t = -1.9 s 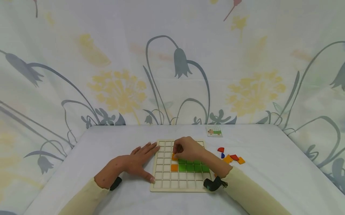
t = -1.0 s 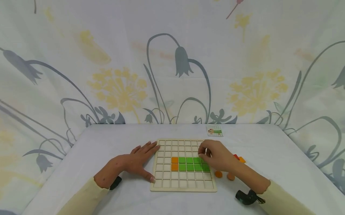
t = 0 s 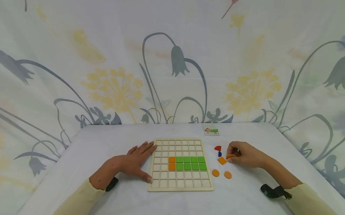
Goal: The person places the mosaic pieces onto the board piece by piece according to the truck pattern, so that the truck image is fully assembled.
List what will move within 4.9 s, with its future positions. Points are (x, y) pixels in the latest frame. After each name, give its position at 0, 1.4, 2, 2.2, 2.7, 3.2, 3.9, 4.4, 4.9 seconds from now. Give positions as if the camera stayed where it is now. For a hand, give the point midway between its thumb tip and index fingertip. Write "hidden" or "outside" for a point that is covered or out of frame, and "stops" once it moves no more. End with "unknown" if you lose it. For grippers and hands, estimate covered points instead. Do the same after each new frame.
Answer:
orange square tile: (230, 156) (175, 150) (172, 151) stops
right hand: (228, 157) (176, 148) (173, 149) (173, 150) (173, 152) (172, 152) (217, 150) (233, 159) (229, 159)

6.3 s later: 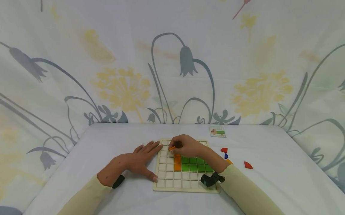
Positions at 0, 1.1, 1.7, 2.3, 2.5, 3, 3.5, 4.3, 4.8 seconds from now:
orange square tile: (172, 149) (167, 161) (170, 165) stops
orange square tile: (229, 162) (229, 162) (229, 162) (229, 162) (229, 162) (228, 163) (226, 163) (176, 160) (163, 163)
right hand: (171, 151) (167, 162) (170, 162) (181, 155) (200, 154) (229, 161) (225, 161) (176, 158) (165, 160)

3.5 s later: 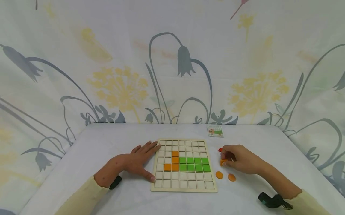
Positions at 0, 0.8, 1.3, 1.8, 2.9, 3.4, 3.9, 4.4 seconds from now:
orange square tile: (224, 162) (174, 160) (161, 163) (160, 166) stops
right hand: (223, 161) (174, 158) (162, 160) (162, 162) (174, 154) (216, 140) (221, 149) (214, 147)

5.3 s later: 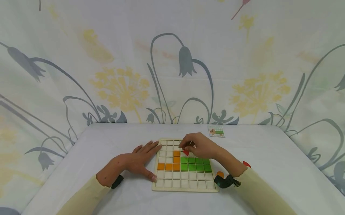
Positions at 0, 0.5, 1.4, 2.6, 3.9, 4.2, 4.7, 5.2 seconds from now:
red quarter-circle tile: (186, 152) (171, 151) (168, 154) stops
right hand: (184, 147) (168, 148) (166, 151) (168, 151) (171, 152) (184, 152) (225, 154) (244, 164)

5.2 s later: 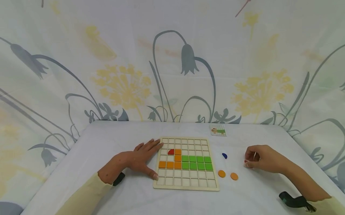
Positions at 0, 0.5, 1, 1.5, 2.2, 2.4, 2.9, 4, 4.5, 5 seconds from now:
red quarter-circle tile: (246, 162) (243, 162) (217, 153) (181, 151) (163, 156) stops
blue semicircle tile: (225, 156) (225, 156) (225, 156) (225, 156) (225, 156) (225, 156) (225, 156) (225, 155) (221, 154) (191, 153)
right hand: (246, 163) (243, 163) (219, 153) (182, 149) (165, 153) (165, 156) (174, 152) (225, 156) (221, 154) (192, 153)

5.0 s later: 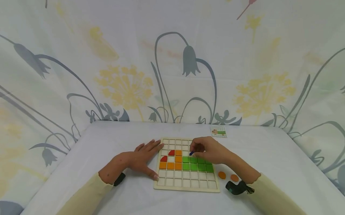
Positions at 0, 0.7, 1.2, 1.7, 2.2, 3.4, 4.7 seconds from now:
blue semicircle tile: (191, 153) (170, 160) stops
orange round tile: (222, 175) (222, 175) (222, 175) (222, 175) (225, 178) (204, 172) (203, 175)
orange round tile: (234, 178) (234, 178) (234, 178) (234, 178) hidden hidden (226, 176)
right hand: (193, 154) (172, 158) (175, 155) (214, 165) (220, 174) (205, 170) (224, 174)

